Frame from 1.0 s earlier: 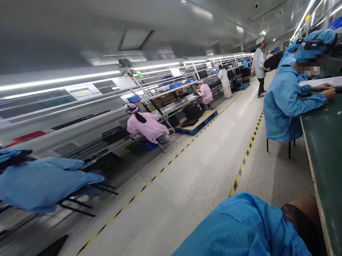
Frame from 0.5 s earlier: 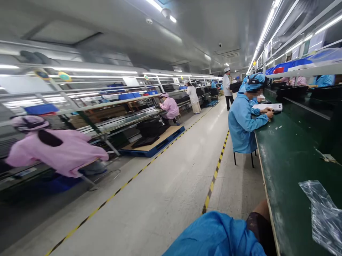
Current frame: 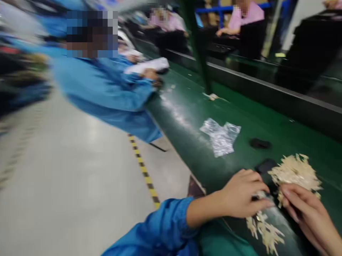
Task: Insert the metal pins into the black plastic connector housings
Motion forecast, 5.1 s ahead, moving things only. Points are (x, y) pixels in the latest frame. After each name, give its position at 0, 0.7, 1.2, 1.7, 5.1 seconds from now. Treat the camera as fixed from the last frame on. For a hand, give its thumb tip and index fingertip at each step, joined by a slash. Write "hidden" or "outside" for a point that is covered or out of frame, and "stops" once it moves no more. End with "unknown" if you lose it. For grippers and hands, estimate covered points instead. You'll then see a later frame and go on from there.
small metal contact strip: (281, 187) (307, 181) (305, 184) (303, 187) (310, 183)
left hand: (282, 214)/(275, 198) (307, 188)/(304, 193) unknown
right hand: (287, 194)/(282, 195) (317, 186)/(309, 187) unknown

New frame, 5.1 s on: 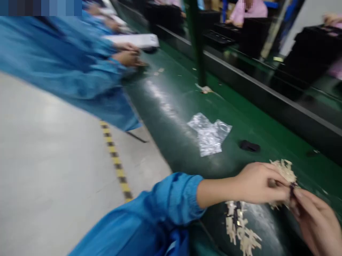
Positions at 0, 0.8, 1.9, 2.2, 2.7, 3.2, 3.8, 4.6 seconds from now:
black plastic connector housing: hidden hidden (259, 165) (259, 169) (268, 170) (279, 172) (283, 181) (283, 181)
small metal contact strip: (292, 191) (293, 193) (298, 193) (298, 191) (291, 185) (285, 180) (289, 181) (290, 181)
left hand: (292, 194)/(295, 189) (292, 192)/(294, 197) (269, 170)/(262, 159) (261, 174)/(253, 168) unknown
right hand: (296, 195)/(289, 195) (295, 195)/(295, 199) (297, 192)/(297, 198) (296, 190)/(296, 195) unknown

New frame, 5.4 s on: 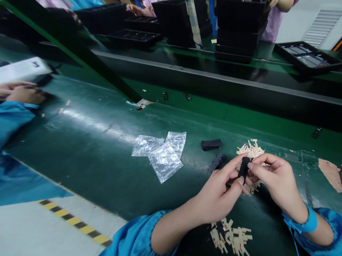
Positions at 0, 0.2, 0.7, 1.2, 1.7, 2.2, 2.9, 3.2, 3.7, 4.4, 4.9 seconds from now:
left hand: (242, 180)/(248, 154) (242, 181)/(248, 155) (243, 178)/(247, 154) (242, 179)/(247, 152) (243, 181)/(248, 155) (243, 179)/(247, 154) (243, 171)/(251, 158) (244, 174)/(254, 160) (244, 174)/(256, 160) (242, 172)/(254, 158) (245, 174)/(258, 170)
right hand: (247, 164)/(253, 169) (246, 164)/(253, 169) (244, 167)/(250, 173) (244, 168)/(251, 173) (245, 168)/(251, 174) (242, 174)/(248, 177) (247, 169)/(252, 183) (245, 175)/(252, 183) (249, 172)/(254, 178) (255, 168)/(257, 170) (256, 166)/(259, 172)

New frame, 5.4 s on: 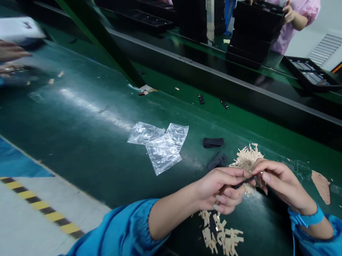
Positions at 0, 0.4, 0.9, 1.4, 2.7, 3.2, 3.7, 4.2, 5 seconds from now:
black plastic connector housing: (245, 181) (246, 170) (247, 174) (249, 169) (253, 166) (253, 166) (242, 170) (283, 138) (297, 147)
left hand: (246, 184)/(252, 186) (250, 181)/(251, 185) (247, 182)/(244, 199) (240, 178)/(250, 168) (239, 180)/(252, 162) (240, 181)/(253, 164) (242, 176)/(250, 165) (237, 173)/(242, 167) (226, 243)/(226, 221)
right hand: (257, 172)/(251, 174) (255, 168)/(255, 172) (253, 170)/(253, 173) (252, 170)/(250, 178) (251, 167)/(252, 176) (252, 168)/(255, 179) (251, 166)/(251, 168) (287, 142)/(283, 138) (241, 224)/(244, 233)

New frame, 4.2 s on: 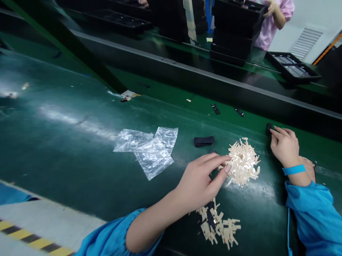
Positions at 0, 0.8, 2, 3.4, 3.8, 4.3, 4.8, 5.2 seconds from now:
black plastic connector housing: (270, 129) (283, 136) stops
small metal contact strip: hidden hidden (232, 194) (239, 174) (244, 178) (240, 176) (240, 182) (241, 171)
left hand: (227, 167)/(233, 161) (223, 233)/(223, 213) (229, 211)/(222, 202) (235, 174)/(239, 177) (232, 175)/(230, 176) (236, 178)/(239, 183) (236, 184)/(238, 188) (237, 171)/(235, 176)
right hand: (275, 133)/(271, 130) (237, 214)/(240, 222) (235, 198)/(233, 207) (242, 176)/(241, 181) (248, 178)/(249, 187) (247, 178)/(245, 181) (245, 183)/(241, 190) (243, 173)/(244, 173)

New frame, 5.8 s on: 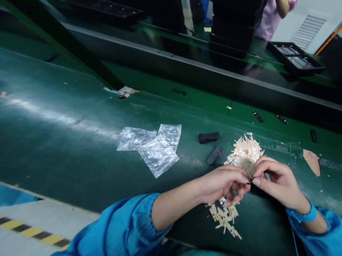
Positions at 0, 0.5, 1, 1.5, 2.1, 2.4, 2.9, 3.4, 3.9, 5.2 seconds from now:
black plastic connector housing: (215, 155) (215, 155) (215, 155) (215, 155) (215, 148) (226, 152) (237, 166) (238, 167) stops
small metal contact strip: (251, 180) (252, 173) (254, 171) (252, 174) (250, 169) (245, 167) (242, 168) (243, 167) hidden hidden
left hand: (248, 183)/(247, 189) (252, 179)/(249, 183) (254, 175)/(249, 179) (255, 171)/(240, 184) (214, 149)/(210, 154) (228, 151)/(229, 151) (237, 175)/(243, 152) (238, 176)/(246, 155) stops
right hand: (251, 179)/(255, 182) (251, 173)/(254, 176) (250, 175)/(255, 179) (250, 178)/(253, 181) (248, 172)/(252, 177) (246, 165)/(248, 168) (244, 164)/(247, 168) (243, 165)/(246, 170) stops

